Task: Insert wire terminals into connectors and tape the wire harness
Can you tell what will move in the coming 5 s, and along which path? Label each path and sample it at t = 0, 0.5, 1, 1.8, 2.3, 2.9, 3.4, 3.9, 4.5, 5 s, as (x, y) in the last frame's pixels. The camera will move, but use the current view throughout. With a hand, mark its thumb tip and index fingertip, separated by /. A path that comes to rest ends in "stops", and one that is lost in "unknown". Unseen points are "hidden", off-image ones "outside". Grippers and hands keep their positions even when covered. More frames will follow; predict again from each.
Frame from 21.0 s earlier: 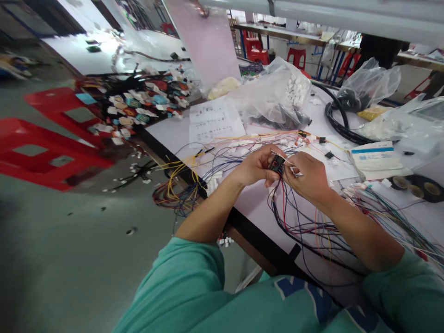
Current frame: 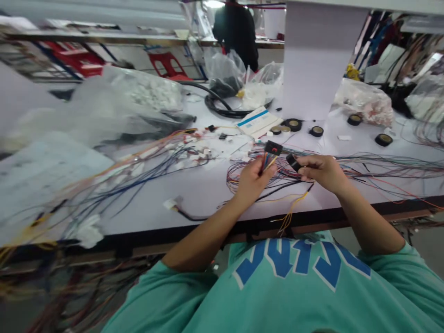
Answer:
multicolored wire harness with black connector: (271, 154) (267, 157) (255, 152) (266, 148) (274, 150) (277, 153) (275, 153) (271, 150) (271, 150) (274, 149)
black tape roll: (293, 163) (277, 158) (270, 157) (281, 164) hidden hidden hidden (275, 163) (252, 149) (248, 152)
left hand: (274, 166)/(272, 167) (269, 165)/(268, 170) (263, 161)/(262, 167) (263, 158)/(261, 157) (267, 162)/(263, 166) (268, 165)/(265, 171) (263, 160)/(261, 168) (268, 155)/(257, 166) (271, 154)/(258, 166) (270, 160)/(264, 165)
right hand: (299, 172)/(294, 169) (275, 168)/(274, 163) (274, 169)/(268, 163) (280, 161)/(280, 169) (271, 162)/(273, 171) (273, 165)/(275, 172) (269, 172)/(264, 170) (268, 163)/(262, 162) (260, 160)/(260, 160) (263, 156)/(264, 153)

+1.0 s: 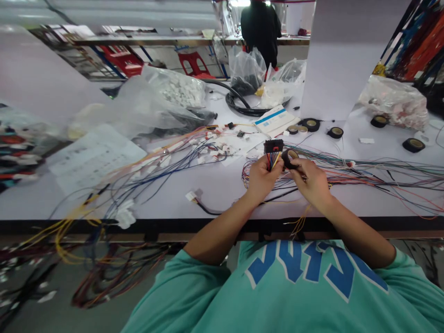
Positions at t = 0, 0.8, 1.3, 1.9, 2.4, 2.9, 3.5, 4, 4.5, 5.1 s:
multicolored wire harness with black connector: (273, 153) (285, 149) (293, 151) (296, 155) (293, 154) (290, 151) (290, 152) (295, 151) (302, 155) (301, 161)
black tape roll: (289, 159) (300, 167) hidden hidden hidden (295, 165) (273, 151) (269, 154) (296, 176) (286, 153)
left hand: (281, 162)/(280, 167) (282, 159)/(279, 158) (285, 163)/(280, 167) (286, 166)/(282, 172) (282, 161)/(279, 169) (287, 157)/(275, 167) (290, 155)/(276, 167) (291, 163)/(282, 166) (291, 172)/(283, 172) (284, 165)/(282, 166)
right hand: (291, 171)/(286, 164) (298, 163)/(298, 171) (289, 164)/(289, 173) (291, 167)/(291, 174) (286, 174)/(281, 170) (285, 164)/(280, 163) (278, 161)/(279, 160) (283, 157)/(283, 154) (287, 160)/(291, 157) (282, 165)/(286, 160)

